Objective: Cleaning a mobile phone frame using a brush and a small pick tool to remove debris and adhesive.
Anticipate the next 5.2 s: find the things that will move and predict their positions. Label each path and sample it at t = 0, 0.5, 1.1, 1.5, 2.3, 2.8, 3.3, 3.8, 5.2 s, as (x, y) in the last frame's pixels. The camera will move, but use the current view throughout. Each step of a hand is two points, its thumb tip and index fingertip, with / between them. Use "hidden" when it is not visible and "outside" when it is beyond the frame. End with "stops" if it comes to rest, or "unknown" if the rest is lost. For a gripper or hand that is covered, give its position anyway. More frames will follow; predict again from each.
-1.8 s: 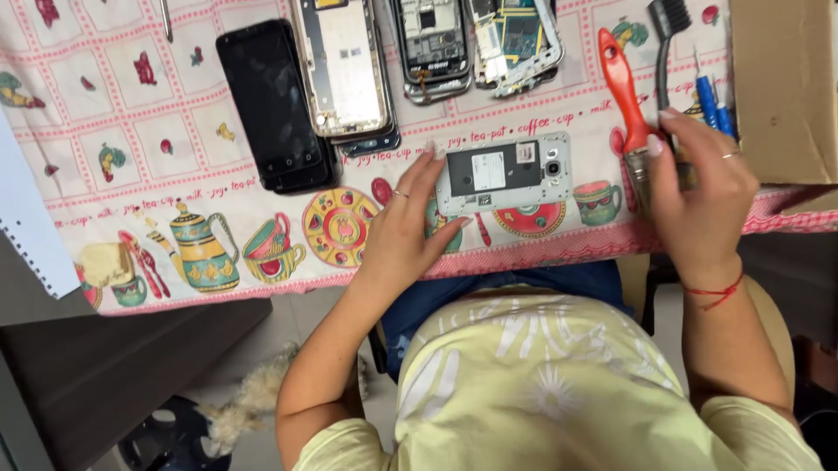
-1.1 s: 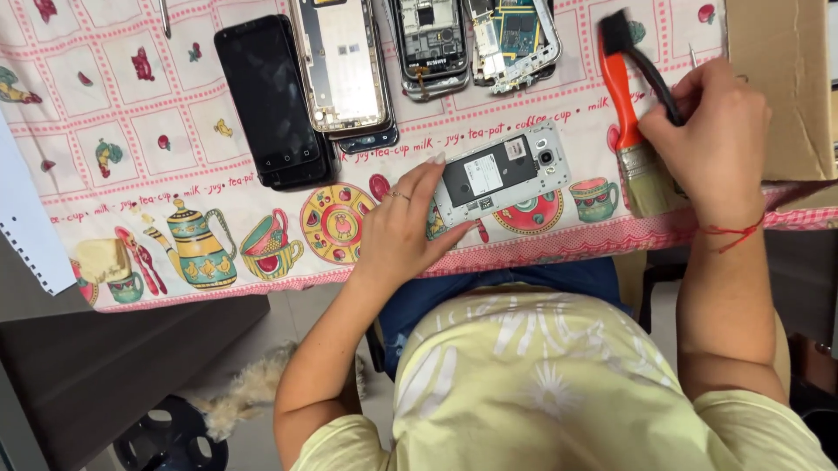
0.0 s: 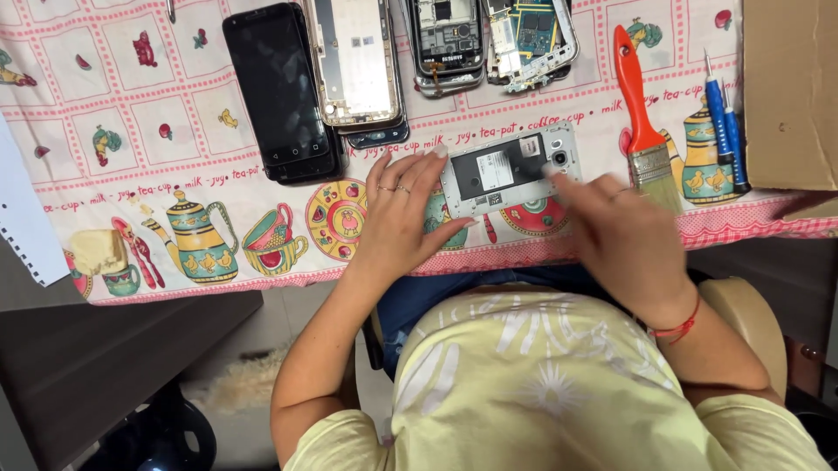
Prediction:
small black cleaning brush: (540, 170) (475, 173) (463, 167) (491, 221) (522, 198) (577, 174) (473, 220) (470, 156) (490, 214)
right hand: (580, 210)/(551, 172) (522, 204)/(494, 188) (507, 187)/(483, 178) (539, 233)/(511, 225) (568, 235)/(539, 197) (614, 232)/(596, 189) (528, 239)/(491, 223) (514, 187)/(485, 168) (539, 220)/(505, 214)

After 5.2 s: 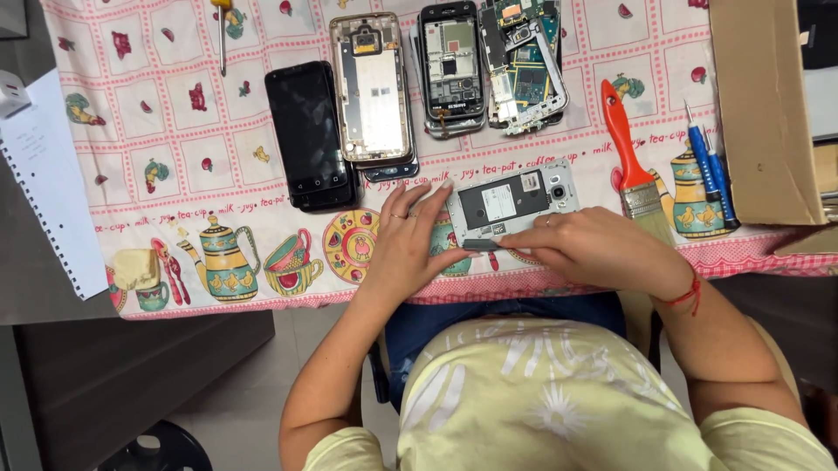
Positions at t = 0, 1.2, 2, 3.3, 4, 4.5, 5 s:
small black cleaning brush: (490, 245) (585, 156) (560, 195) (542, 197) (574, 169) stops
left hand: (472, 254)/(448, 186) (474, 245)/(464, 205) stops
right hand: (535, 251)/(504, 245) (625, 187)/(602, 160) (603, 224)/(576, 197) (581, 227)/(556, 197) (618, 200)/(591, 176) stops

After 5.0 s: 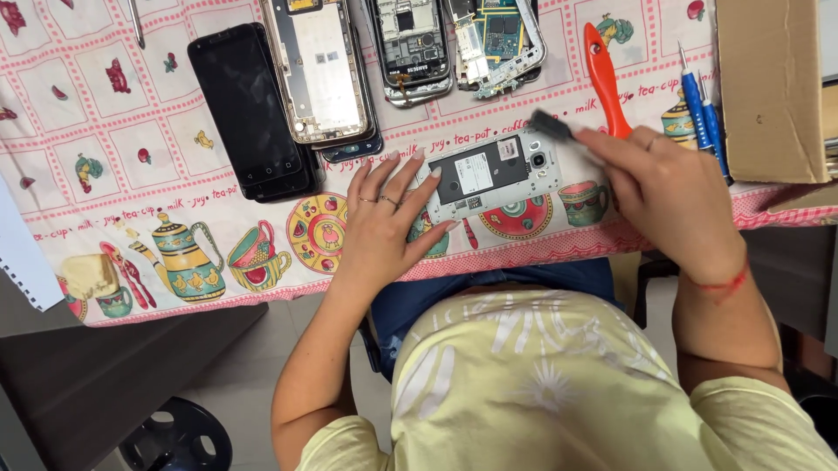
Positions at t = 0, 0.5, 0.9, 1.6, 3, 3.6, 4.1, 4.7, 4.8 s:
small black cleaning brush: (560, 130) (548, 212) (561, 146) (545, 198) (438, 219) (430, 175) (431, 227) (457, 162) (484, 155)
white phone frame with black battery bay: (491, 174) (490, 170) (493, 170) (492, 169) (488, 168) (465, 195) (473, 180) (478, 188) (480, 188)
left hand: (453, 222)/(437, 178) (454, 221)/(438, 176) (455, 221)/(438, 177) (453, 221)/(438, 176) (448, 226)/(424, 160) (443, 235)/(396, 147) (443, 239)/(411, 156) (442, 237)/(418, 161) (449, 237)/(420, 165)
right hand: (609, 157)/(580, 133) (602, 235)/(567, 209) (610, 174)/(584, 151) (612, 208)/(567, 200) (495, 224)/(458, 224) (485, 179)/(453, 175) (484, 214)/(448, 222) (508, 172)/(479, 166) (536, 167)/(504, 150)

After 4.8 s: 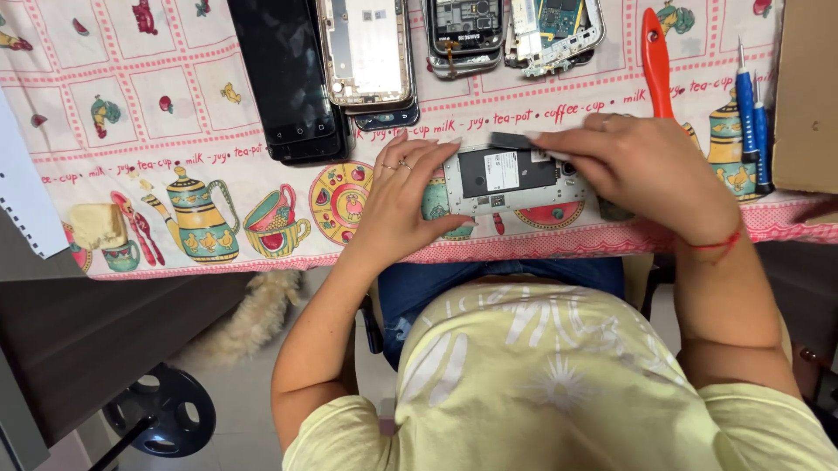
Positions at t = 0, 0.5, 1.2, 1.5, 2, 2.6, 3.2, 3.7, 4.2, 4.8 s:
small black cleaning brush: (521, 141) (564, 148) (506, 161) (509, 193) (559, 148) (605, 138) (563, 196) (581, 159) (576, 153) (557, 164)
right hand: (574, 158)/(542, 138) (624, 162)/(586, 144) (550, 184)/(517, 175) (565, 203)/(526, 192) (620, 163)/(581, 143) (651, 165)/(629, 142) (613, 229)/(583, 196) (621, 197)/(598, 162) (610, 188)/(591, 157) (595, 200)/(571, 167)

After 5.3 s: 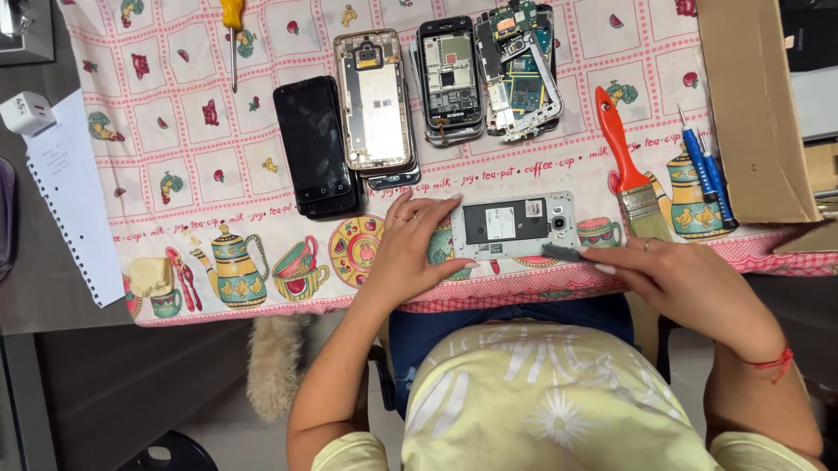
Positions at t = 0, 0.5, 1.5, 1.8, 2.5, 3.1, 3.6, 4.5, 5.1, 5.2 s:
small black cleaning brush: (571, 255) (589, 191) (582, 195) (580, 246) (571, 232) (525, 192) (455, 225) (487, 255) (467, 255) (472, 257)
white phone frame with black battery bay: (513, 225) (512, 227) (514, 218) (514, 216) (513, 215) (509, 216) (502, 205) (507, 211) stops
left hand: (476, 268)/(459, 198) (475, 268)/(457, 200) (478, 263)/(459, 198) (478, 262)/(459, 197) (477, 262)/(457, 197) (478, 264)/(455, 195) (476, 259)/(446, 186) (474, 264)/(450, 194) stops
right hand: (620, 274)/(585, 252) (629, 218)/(606, 191) (613, 220)/(596, 195) (633, 256)/(596, 248) (623, 243)/(587, 230) (559, 208)/(539, 190) (497, 232)/(476, 228) (532, 264)/(500, 257) (524, 285)/(484, 253) (519, 285)/(486, 257)

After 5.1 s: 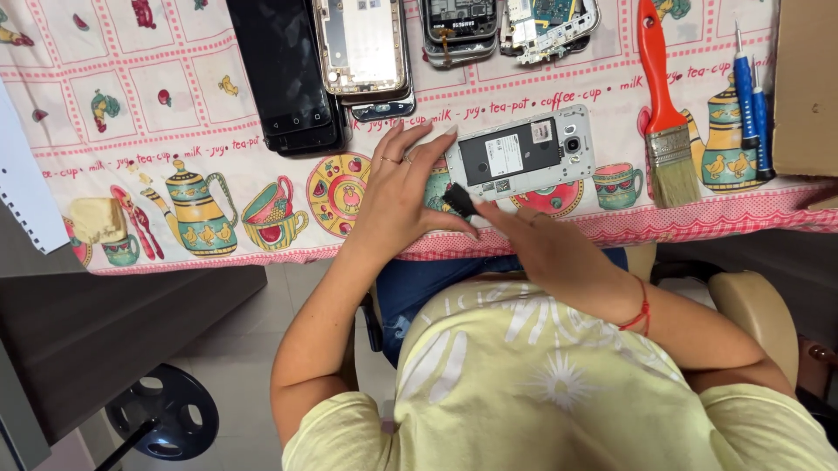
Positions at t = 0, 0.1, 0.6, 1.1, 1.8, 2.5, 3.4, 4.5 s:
small black cleaning brush: (465, 205) (470, 207) (614, 167) (568, 186) (517, 199) (476, 162) (595, 121) (457, 190)
left hand: (478, 238)/(451, 136) (477, 225)/(452, 135) (479, 213)/(453, 138) (480, 239)/(458, 154) (477, 210)/(456, 145) (476, 215)/(453, 137) (478, 215)/(451, 137) (478, 211)/(448, 132)
right hand: (525, 241)/(484, 204) (520, 240)/(486, 209) (648, 215)/(627, 177) (616, 235)/(583, 193) (579, 247)/(531, 201) (536, 199)/(488, 165) (630, 161)/(608, 126) (515, 215)/(471, 195)

